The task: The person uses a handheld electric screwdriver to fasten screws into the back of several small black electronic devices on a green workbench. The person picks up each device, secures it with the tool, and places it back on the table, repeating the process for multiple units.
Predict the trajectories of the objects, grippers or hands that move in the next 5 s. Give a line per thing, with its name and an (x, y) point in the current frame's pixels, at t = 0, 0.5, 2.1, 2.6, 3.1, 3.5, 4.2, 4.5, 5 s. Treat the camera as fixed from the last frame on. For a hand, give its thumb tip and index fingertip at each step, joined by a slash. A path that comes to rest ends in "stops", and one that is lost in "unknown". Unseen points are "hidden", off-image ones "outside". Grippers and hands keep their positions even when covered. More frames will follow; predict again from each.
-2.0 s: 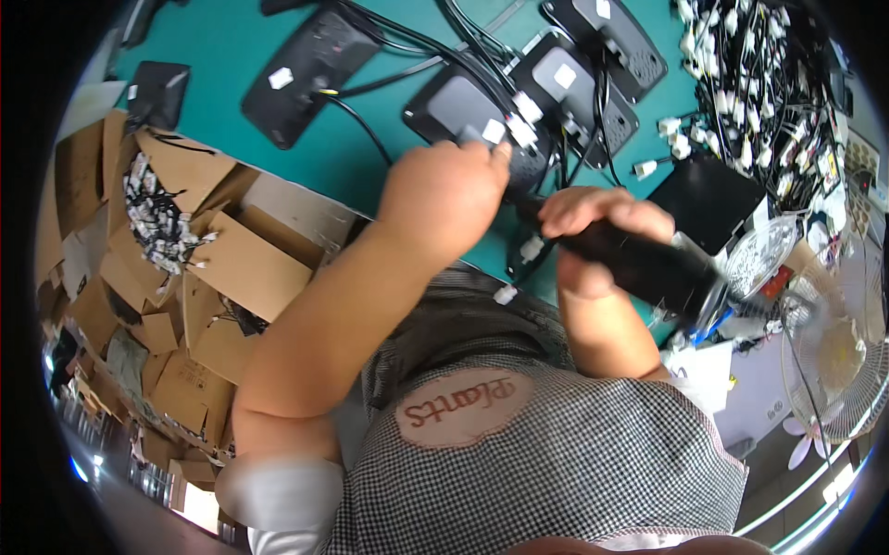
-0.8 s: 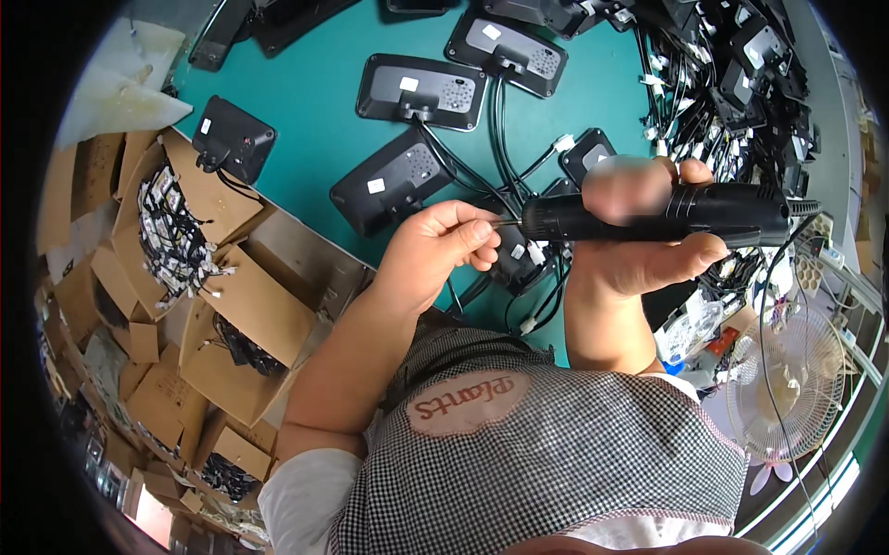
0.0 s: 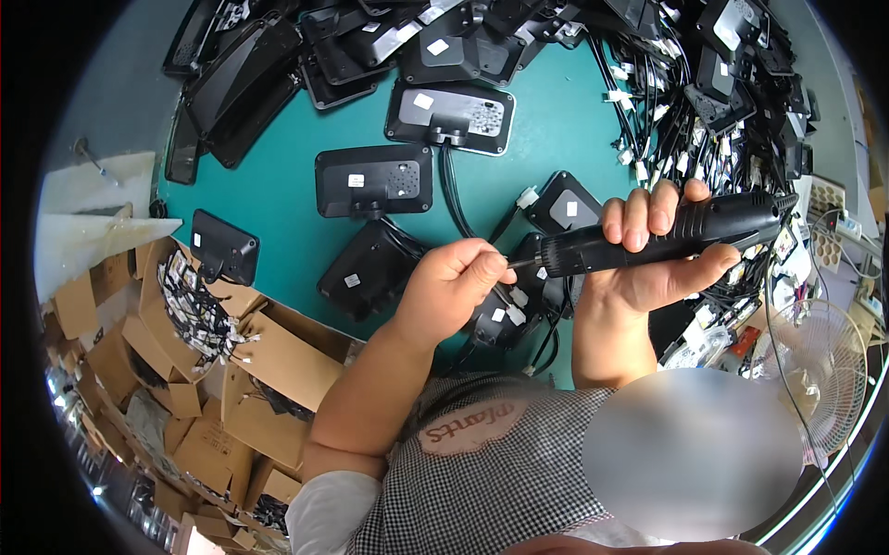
black electric screwdriver: (661, 233) (689, 204) (680, 168) (663, 184) (667, 189) (668, 193) (678, 207) (660, 208) (628, 219)
black device with cable: (450, 117) (466, 121) (488, 152) (494, 146) (494, 146) (494, 146) (494, 146) (493, 148) (485, 149)
left hand: (500, 260)/(508, 269) (446, 122)/(427, 88) (471, 136)/(469, 128) (446, 148)/(513, 148) (501, 202)/(510, 202) (517, 214)/(523, 229) (541, 234)/(548, 243) (497, 176)/(477, 149) (497, 185)/(472, 157)
right hand: (739, 270)/(702, 182) (749, 252)/(723, 168) (733, 198)/(712, 132) (723, 229)/(695, 141) (732, 231)/(703, 149) (737, 226)/(706, 150) (752, 238)/(723, 155) (687, 250)/(687, 172) (613, 266)/(629, 178)

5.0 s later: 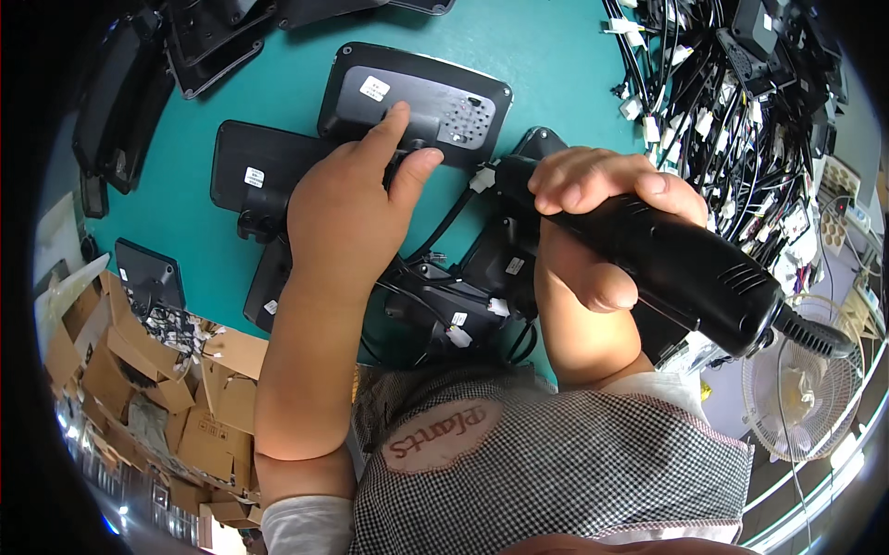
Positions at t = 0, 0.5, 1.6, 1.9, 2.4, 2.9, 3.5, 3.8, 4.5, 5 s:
black electric screwdriver: (653, 257) (619, 286) (676, 210) (686, 204) (695, 213) (719, 215) (734, 139) (671, 24) (589, 13) (691, 123)
black device with cable: (415, 104) (413, 104) (411, 107) (411, 107) (411, 107) (411, 107) (437, 106) (465, 118) (441, 114) (460, 119)
left hand: (437, 157)/(400, 115) (434, 160)/(398, 117) (403, 226)/(435, 189) (407, 215)/(416, 222) (443, 237)/(439, 247) (464, 238)/(461, 266) (404, 120)/(346, 83) (441, 136)/(390, 91) (443, 140)/(397, 94) (292, 117)/(399, 85)
right hand: (616, 330)/(665, 179) (545, 330)/(605, 195) (786, 283)/(763, 139) (798, 279)/(777, 138) (803, 278)/(791, 149) (821, 275)/(824, 158) (833, 244)/(825, 95) (653, 31)/outside (441, 36)/outside (828, 225)/(782, 56)

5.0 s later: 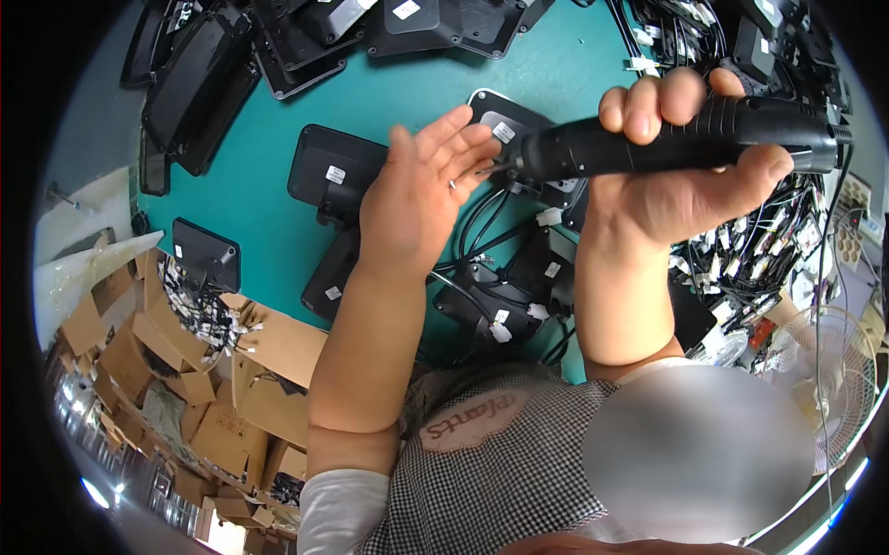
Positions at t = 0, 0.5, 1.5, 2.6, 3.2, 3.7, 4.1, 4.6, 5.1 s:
black electric screwdriver: (675, 139) (656, 155) (673, 161) (586, 182) (535, 158) (784, 454) (752, 485) stops
black device with cable: (517, 139) (517, 139) (517, 139) (487, 124) (482, 104) (620, 212) stops
black device with cable: (342, 172) (342, 172) (342, 172) (342, 172) (342, 172) (544, 150) (526, 143) stops
left hand: (386, 127)/(465, 111) (421, 159)/(483, 131) (480, 191)/(497, 217) (493, 196)/(482, 183) (491, 191)/(482, 181) (487, 183)/(482, 133) (686, 393)/(708, 387) (706, 370)/(706, 356) (725, 365)/(718, 370)
right hand: (791, 200)/(734, 80) (752, 185)/(683, 87) (776, 203)/(725, 95) (496, 234)/(527, 113) (431, 181)/(479, 128) (784, 499)/(821, 447) (751, 514)/(776, 483) (748, 508)/(770, 480) (755, 502)/(776, 475)

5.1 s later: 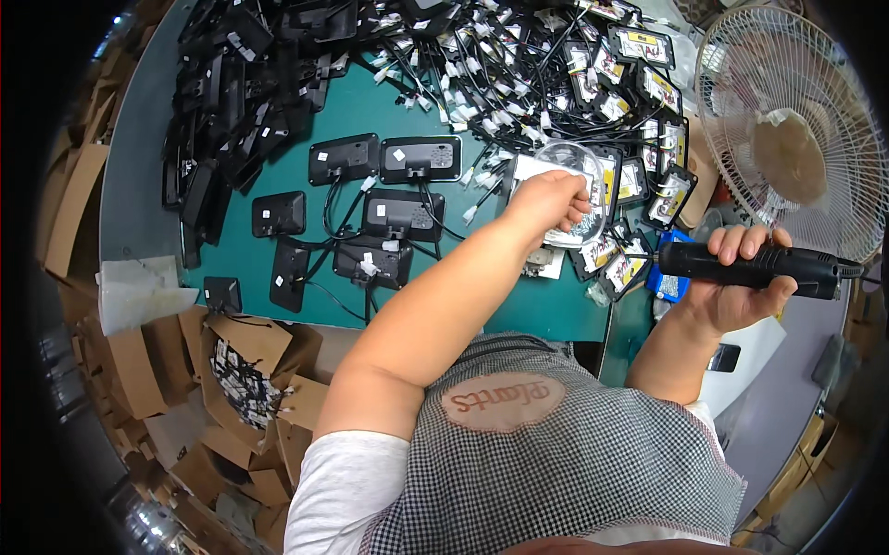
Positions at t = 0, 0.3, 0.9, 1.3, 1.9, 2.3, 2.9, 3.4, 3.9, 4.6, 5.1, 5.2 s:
black electric screwdriver: (747, 266) (747, 263) (497, 154) (326, 138) (284, 141) (284, 151) (284, 162) (294, 140) (286, 153) (294, 161) (286, 167) (282, 173)
black device with cable: (343, 158) (343, 158) (343, 158) (343, 158) (316, 219) (315, 218) (308, 218) (300, 215) (276, 213) stops
left hand: (583, 186)/(584, 198) (586, 211)/(582, 214) (387, 227)/(403, 231) (295, 231)/(309, 223) (280, 215)/(263, 223) (284, 214)/(267, 224) (285, 214)/(267, 224) (263, 219)/(268, 226) (271, 237)/(281, 232) (287, 229)/(299, 229) (278, 226)/(286, 219) (276, 226)/(278, 225)
right hand: (793, 297)/(782, 228) (799, 303)/(790, 233) (596, 131)/(510, 75) (349, 83)/(307, 84) (274, 143)/(290, 114) (274, 164)/(289, 134) (274, 192)/(282, 151) (281, 152)/(294, 125) (285, 132)/(280, 119) (300, 131)/(279, 125) (283, 151)/(280, 136) (275, 174)/(282, 147)

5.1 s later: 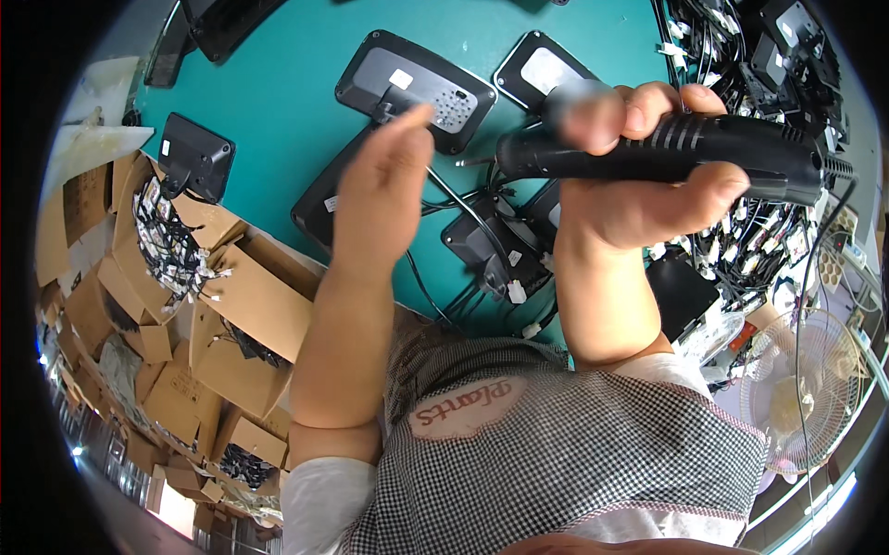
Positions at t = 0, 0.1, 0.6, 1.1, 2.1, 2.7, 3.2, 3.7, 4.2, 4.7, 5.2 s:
black electric screwdriver: (661, 153) (643, 150) (584, 162) (592, 133) (661, 139) (680, 142) (694, 144) (688, 136) (684, 128) (684, 129) (680, 97)
handful of small silver screws: hidden hidden hidden hidden hidden (430, 203) (432, 182) hidden hidden hidden hidden
left hand: (425, 135)/(427, 115) (404, 119)/(389, 104) (416, 115)/(393, 97) (412, 108)/(394, 100) (439, 176)/(455, 176) (424, 156)/(443, 162) (416, 133)/(442, 148) (463, 157)/(483, 165) (456, 139)/(491, 151) (470, 138)/(492, 145) (383, 64)/(354, 58)
right hand: (743, 199)/(700, 88) (677, 180)/(659, 83) (494, 199)/(540, 101) (541, 161)/(566, 76) (770, 192)/(717, 70) (784, 200)/(747, 79) (793, 207)/(759, 88) (786, 196)/(748, 82) (787, 180)/(743, 72) (783, 182)/(745, 76) (781, 153)/(737, 45)

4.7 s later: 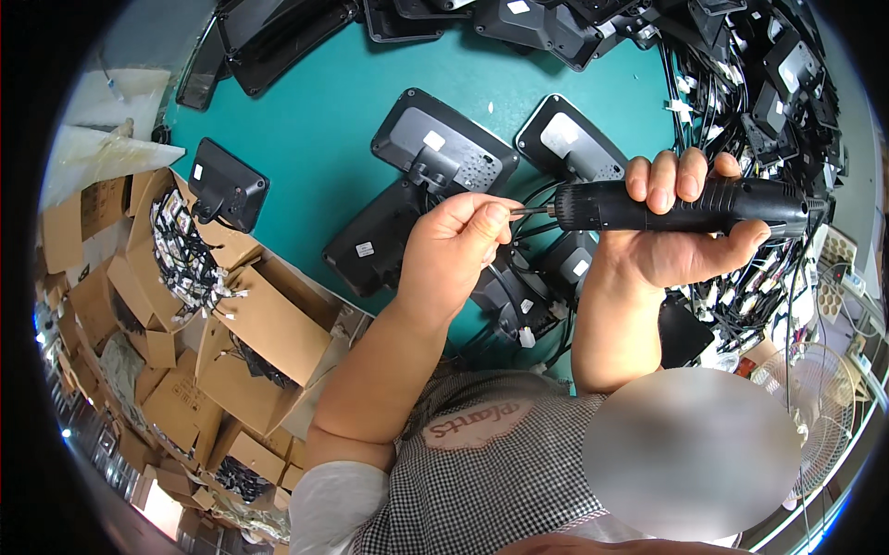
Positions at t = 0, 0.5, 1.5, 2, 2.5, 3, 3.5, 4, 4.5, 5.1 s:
black electric screwdriver: (681, 205) (679, 179) (595, 112) (612, 105) (592, 104) (592, 106) (588, 128) (613, 150) (594, 162) (612, 157)
black device with cable: (444, 147) (446, 148) (500, 180) (501, 181) (501, 180) (500, 180) (497, 179) (470, 174) stops
handful of small silver screws: hidden hidden hidden hidden hidden hidden hidden (427, 194) (429, 216) hidden
left hand: (497, 205)/(515, 210) (418, 123)/(389, 110) (491, 171)/(457, 132) (492, 173)/(452, 135) (493, 172)/(453, 132) (493, 170)/(455, 132) (489, 172)/(455, 135) (367, 156)/(440, 143) (393, 183)/(448, 166) (450, 215)/(459, 211)
right hand: (765, 248)/(738, 158) (764, 225)/(734, 130) (513, 143)/(540, 60) (649, 134)/(624, 56) (588, 123)/(586, 55) (568, 126)/(577, 56) (517, 153)/(539, 75) (736, 208)/(656, 88) (701, 199)/(619, 91) (731, 181)/(653, 89)

